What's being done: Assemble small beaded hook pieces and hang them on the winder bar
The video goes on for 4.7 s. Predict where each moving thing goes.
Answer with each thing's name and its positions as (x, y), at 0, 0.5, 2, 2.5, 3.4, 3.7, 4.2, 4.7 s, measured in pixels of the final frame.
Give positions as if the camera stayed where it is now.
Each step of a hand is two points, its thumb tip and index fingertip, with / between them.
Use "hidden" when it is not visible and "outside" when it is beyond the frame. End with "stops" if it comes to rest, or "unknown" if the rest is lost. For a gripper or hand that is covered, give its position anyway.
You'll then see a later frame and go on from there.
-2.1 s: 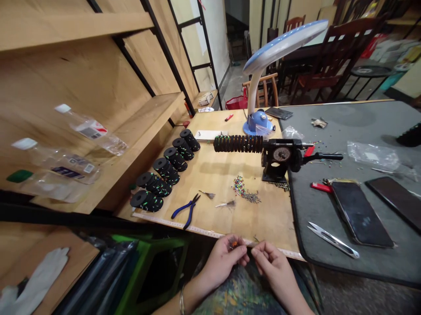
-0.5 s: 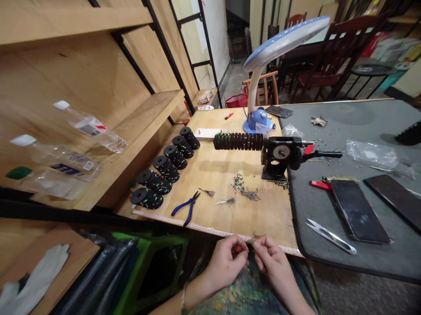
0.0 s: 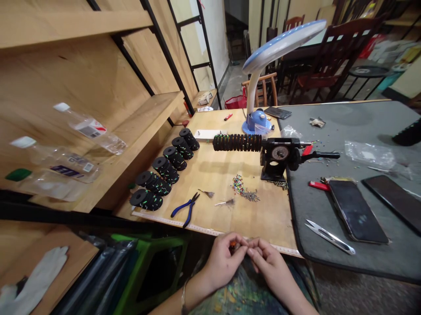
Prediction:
orange-wrapped bundle of fine wire loops: (235, 246) hidden (232, 242) (225, 222) (217, 188) stops
white-wrapped bundle of fine wire loops: (226, 203) (226, 203) (226, 203) (226, 203) (229, 203) (234, 245) (240, 252) (241, 251)
small beaded line piece: (248, 245) (256, 248) (249, 247) (251, 240) (262, 236) (248, 238) (245, 239) (245, 239)
left hand: (245, 245)/(247, 248) (221, 210)/(226, 211) (248, 243)/(247, 248) (232, 221)/(233, 223) (228, 204)/(230, 207) (239, 230)/(232, 235) (247, 240)/(237, 244) (249, 241)/(241, 245)
right hand: (247, 247)/(248, 254) (252, 251)/(257, 261) (248, 249)/(246, 243) (250, 241)/(253, 253) (261, 234)/(258, 241) (250, 234)/(249, 241) (245, 236)/(246, 242) (245, 235)/(246, 242)

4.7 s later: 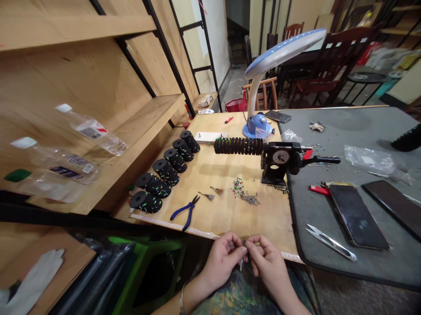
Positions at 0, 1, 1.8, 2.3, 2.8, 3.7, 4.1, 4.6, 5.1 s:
white-wrapped bundle of fine wire loops: (241, 256) (239, 249) (238, 249) (232, 261) (228, 271) (232, 277) stops
small beaded line piece: (245, 244) (246, 250) (246, 249) (241, 260) (238, 267) (244, 265) (244, 267) stops
left hand: (250, 246)/(241, 250) (246, 242)/(240, 246) (246, 243)/(241, 246) (239, 254)/(235, 257) (237, 264)/(232, 266) (243, 272)/(235, 270) (241, 278)/(238, 278) (239, 276)/(238, 277) (241, 274)/(238, 274)
right hand: (246, 240)/(246, 247) (247, 245)/(250, 258) (247, 245)/(250, 259) (241, 254)/(245, 265) (236, 261)/(241, 273) (244, 258)/(245, 265) (244, 262)/(244, 269) stops

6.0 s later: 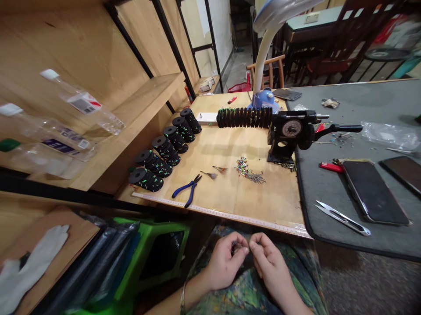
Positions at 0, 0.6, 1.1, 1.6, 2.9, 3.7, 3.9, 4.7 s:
small beaded line piece: (249, 244) (249, 251) (255, 253) (255, 247) (251, 241) (245, 242) (243, 243) (249, 242)
left hand: (246, 248)/(247, 251) (243, 241)/(241, 238) (242, 234)/(240, 238) (239, 232)/(234, 236) (244, 241)/(241, 245) (244, 243)/(242, 244) (243, 242)/(243, 243) (244, 245)/(241, 246)
right hand: (249, 239)/(251, 248) (249, 249)/(253, 258) (256, 256)/(259, 261) (255, 245)/(258, 253) (252, 245)/(249, 245) (248, 245)/(246, 242) (246, 245)/(245, 239) (249, 242)/(246, 239)

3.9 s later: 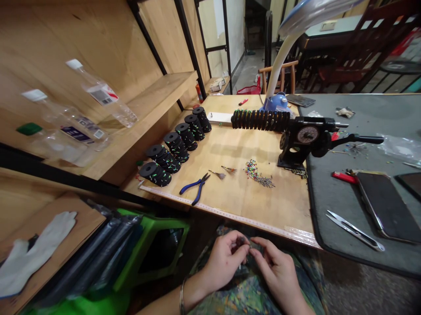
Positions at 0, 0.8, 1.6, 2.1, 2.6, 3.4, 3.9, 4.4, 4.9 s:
white-wrapped bundle of fine wire loops: (239, 254) (239, 255) (240, 253) (242, 254) (242, 249) (247, 259) (245, 253) stops
small beaded line piece: (249, 247) (255, 246) (259, 242) (258, 244) (258, 244) (255, 245) (251, 248) stops
left hand: (250, 246)/(250, 247) (251, 249)/(248, 250) (253, 247)/(246, 246) (248, 246)/(250, 249) (246, 238)/(244, 241) (251, 243)/(248, 247) (250, 237)/(246, 244) stops
right hand: (253, 249)/(251, 243) (256, 247)/(252, 243) (260, 243)/(259, 250) (260, 245)/(258, 253) (259, 246)/(257, 254) (257, 245)/(255, 251) (252, 248)/(251, 255) (251, 248)/(249, 246) (250, 243)/(251, 250)

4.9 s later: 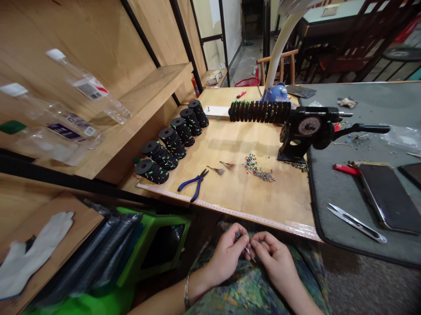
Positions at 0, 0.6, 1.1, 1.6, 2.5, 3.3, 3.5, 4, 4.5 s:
white-wrapped bundle of fine wire loops: (245, 249) (248, 252) (245, 249) (241, 241) (236, 243) (242, 232) (243, 233) hidden hidden
small beaded line piece: (251, 241) (258, 235) (261, 236) (259, 238) (259, 252) (261, 245) (259, 238) (267, 238) (294, 233)
left hand: (252, 234)/(248, 241) (253, 236)/(249, 244) (259, 251)/(252, 242) (253, 244)/(253, 247) (240, 224)/(242, 229) (257, 235)/(255, 239) (257, 236)/(256, 240) (256, 222)/(258, 227) (240, 187)/(244, 182)
right hand: (251, 239)/(251, 245) (257, 233)/(259, 239) (262, 234)/(263, 240) (259, 236)/(260, 242) (260, 251)/(264, 257) (262, 246)/(263, 255) (264, 248)/(260, 239) (269, 237)/(270, 246) (300, 234)/(291, 241)

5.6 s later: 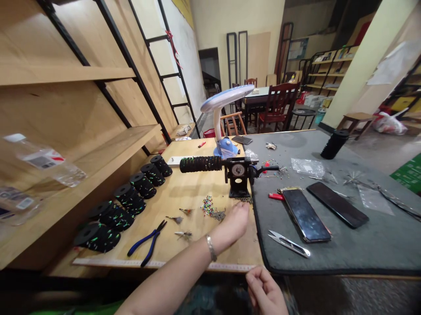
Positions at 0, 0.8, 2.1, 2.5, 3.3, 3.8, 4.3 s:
small beaded line piece: (248, 274) (215, 296) (210, 295) (207, 294) (207, 289) (199, 298) (214, 258)
small metal swivel piece: (245, 203) (210, 283) (208, 283) (207, 286) (204, 286) (193, 278) (153, 244)
left hand: (246, 216)/(252, 217) (210, 282)/(212, 281) (208, 281)/(209, 281) (208, 283)/(210, 284) (206, 283)/(206, 293) (196, 271)/(193, 283) (153, 254)/(148, 251)
right hand: (249, 272)/(248, 283) (212, 295)/(215, 314) (205, 296)/(211, 313) (204, 292)/(209, 308) (204, 289)/(211, 299) (198, 295)/(200, 309) (215, 256)/(214, 266)

